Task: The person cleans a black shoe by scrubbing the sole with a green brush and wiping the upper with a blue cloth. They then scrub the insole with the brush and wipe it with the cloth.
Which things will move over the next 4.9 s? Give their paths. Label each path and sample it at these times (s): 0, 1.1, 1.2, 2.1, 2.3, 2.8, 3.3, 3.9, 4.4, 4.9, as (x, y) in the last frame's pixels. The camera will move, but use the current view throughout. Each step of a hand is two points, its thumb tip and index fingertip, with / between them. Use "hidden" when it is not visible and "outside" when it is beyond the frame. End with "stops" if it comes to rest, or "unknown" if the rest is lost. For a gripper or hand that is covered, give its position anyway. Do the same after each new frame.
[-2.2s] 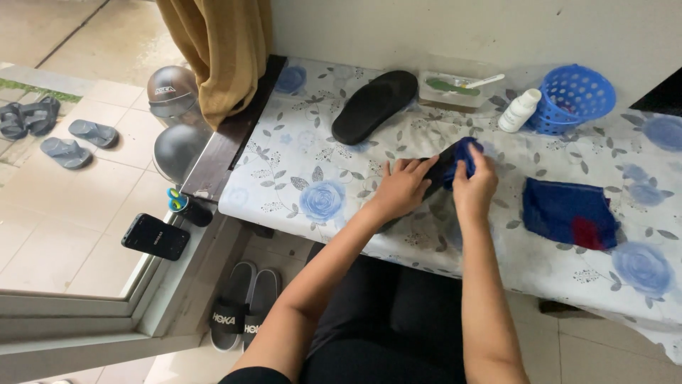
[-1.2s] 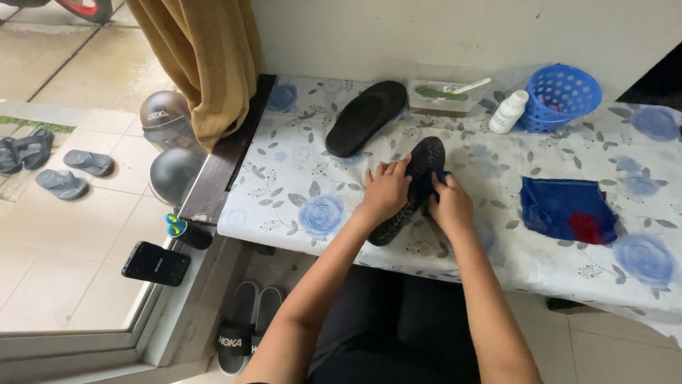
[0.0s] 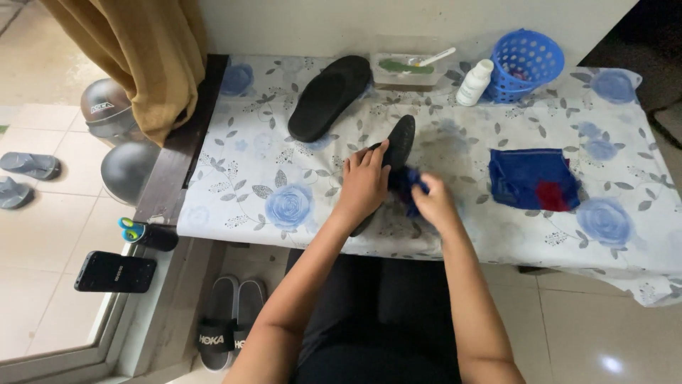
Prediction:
black flip-flop sandal: (387, 171) (384, 174) (384, 172) (383, 173) (382, 172) (379, 173) (380, 172) (375, 173) (371, 169) (368, 171)
crumpled blue cloth with red patch: (407, 188) (414, 146) (410, 140) (411, 140) (410, 135) (406, 137) (404, 137) (400, 133) (415, 130) (376, 137)
left hand: (387, 167)/(384, 142) (381, 166)/(380, 141) (382, 167)/(380, 142) (381, 166)/(379, 140) (381, 166)/(379, 140) (373, 163)/(370, 139) (376, 163)/(372, 138) (370, 161)/(367, 137) (355, 154)/(357, 135) (355, 154)/(354, 140)
right hand: (409, 190)/(406, 187) (415, 142)/(412, 133) (409, 138)/(406, 128) (408, 139)/(410, 132) (405, 130)/(404, 122) (401, 131)/(399, 124) (402, 134)/(399, 127) (393, 144)/(389, 133) (421, 124)/(418, 109) (377, 156)/(375, 141)

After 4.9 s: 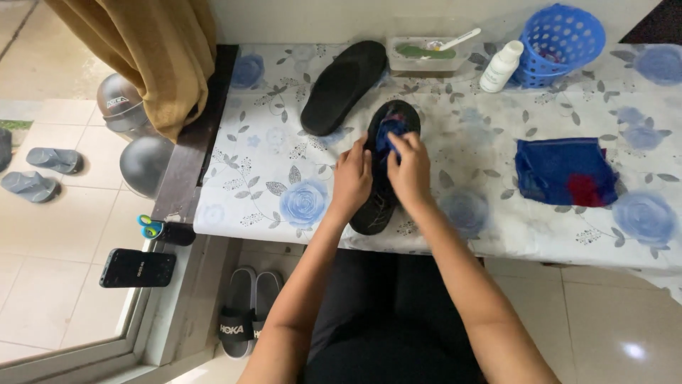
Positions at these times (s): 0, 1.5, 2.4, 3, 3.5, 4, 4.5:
black flip-flop sandal: (383, 169) (402, 171) stops
crumpled blue cloth with red patch: (391, 132) (405, 213) (386, 244) (397, 237) (414, 188) (414, 194) (424, 167)
left hand: (368, 151)/(368, 136) (401, 156)/(399, 135) stops
right hand: (393, 152)/(390, 136) (397, 205)/(397, 195) (382, 242)/(382, 235) (394, 220)/(396, 218) (408, 177)/(410, 170) (409, 186)/(412, 176) (414, 159)/(415, 154)

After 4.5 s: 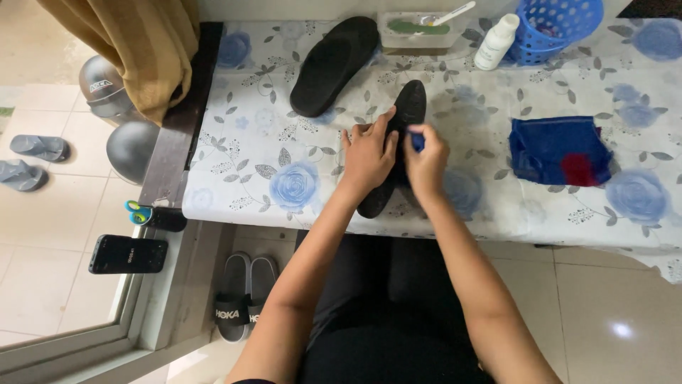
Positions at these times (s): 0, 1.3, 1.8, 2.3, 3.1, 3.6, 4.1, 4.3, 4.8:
crumpled blue cloth with red patch: (417, 143) (418, 121) (414, 108) (406, 149) (408, 103) (410, 143) (425, 113) (416, 136) (425, 119)
right hand: (406, 135)/(407, 130) (421, 138)/(416, 114) (423, 122)/(421, 88) (398, 156)/(400, 139) (417, 124)/(416, 86) (404, 168)/(408, 168) (427, 123)/(426, 122) (404, 151)/(410, 144) (416, 127)/(421, 127)

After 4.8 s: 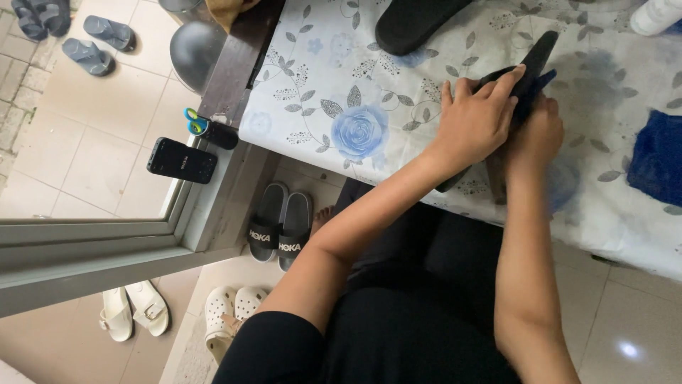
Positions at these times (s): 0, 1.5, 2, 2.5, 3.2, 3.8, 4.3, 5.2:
black flip-flop sandal: (507, 110) (507, 109) (508, 112) (510, 111) (506, 121) (510, 123) (508, 121) (510, 127)
crumpled blue cloth with red patch: (538, 90) (543, 82) (527, 112) (527, 101) (523, 90) (523, 98) (538, 78) (478, 181)
right hand: (522, 98)/(527, 99) (538, 102)/(544, 70) (504, 119)/(516, 103) (525, 109)/(538, 82) (521, 110)/(545, 67) (509, 119)/(530, 86) (534, 105)/(532, 94) (473, 192)/(476, 164)

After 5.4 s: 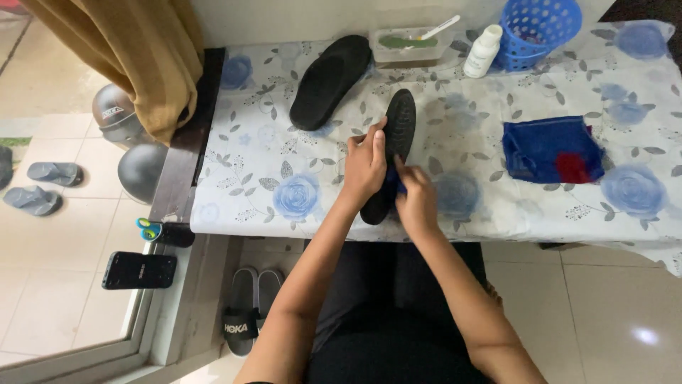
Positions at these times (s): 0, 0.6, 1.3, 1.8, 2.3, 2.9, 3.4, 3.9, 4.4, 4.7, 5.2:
black flip-flop sandal: (391, 157) (394, 156) (393, 156) (394, 155) (401, 155) (397, 159) (397, 155) (394, 154) (398, 147) (397, 140) (400, 142)
crumpled blue cloth with red patch: (400, 177) (383, 218) (389, 211) (400, 221) (437, 214) (442, 180) (369, 207) (377, 190) (497, 149) (479, 146) (479, 146)
left hand: (378, 132)/(386, 120) (387, 135)/(390, 120) (389, 137)/(388, 120) (396, 144)/(389, 120) (428, 146)/(421, 124) (402, 219)/(364, 168) (384, 216)/(347, 174) (397, 220)/(352, 172) (408, 185)/(376, 140) (414, 167)/(386, 113) (417, 156)/(390, 100)
right hand: (399, 189)/(396, 156) (390, 221)/(380, 199) (392, 207)/(388, 188) (405, 216)/(400, 200) (445, 208)/(450, 191) (448, 174)/(459, 163) (384, 228)/(373, 207) (393, 192)/(377, 179) (505, 162)/(510, 140) (454, 103)/(467, 81) (405, 44)/(411, 37)

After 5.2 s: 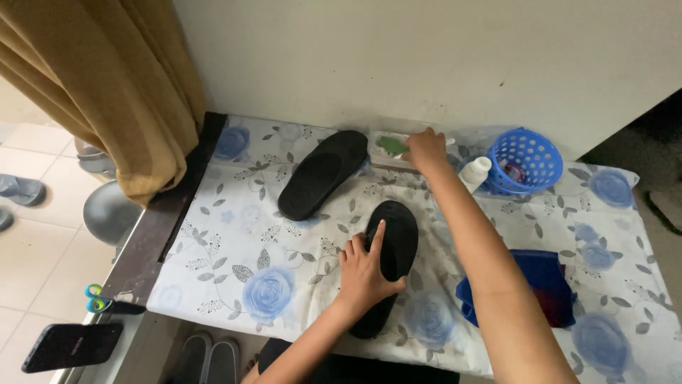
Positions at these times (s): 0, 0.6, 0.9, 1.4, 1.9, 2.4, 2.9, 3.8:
green scrub brush: (401, 147) (414, 156) (419, 147) (417, 160) (400, 253) (394, 281) (365, 298) (355, 316)
left hand: (400, 284)/(381, 222) (381, 329)/(358, 268) (383, 336)/(358, 276) (363, 270)/(355, 240) (358, 277)/(355, 271) (361, 305)/(344, 285) (376, 339)/(341, 295) (375, 344)/(336, 310)
right hand: (403, 156)/(409, 150) (424, 167)/(424, 152) (428, 163)/(426, 149) (426, 180)/(426, 167) (412, 261)/(412, 254) (398, 297)/(411, 297) (376, 320)/(365, 304) (370, 342)/(354, 322)

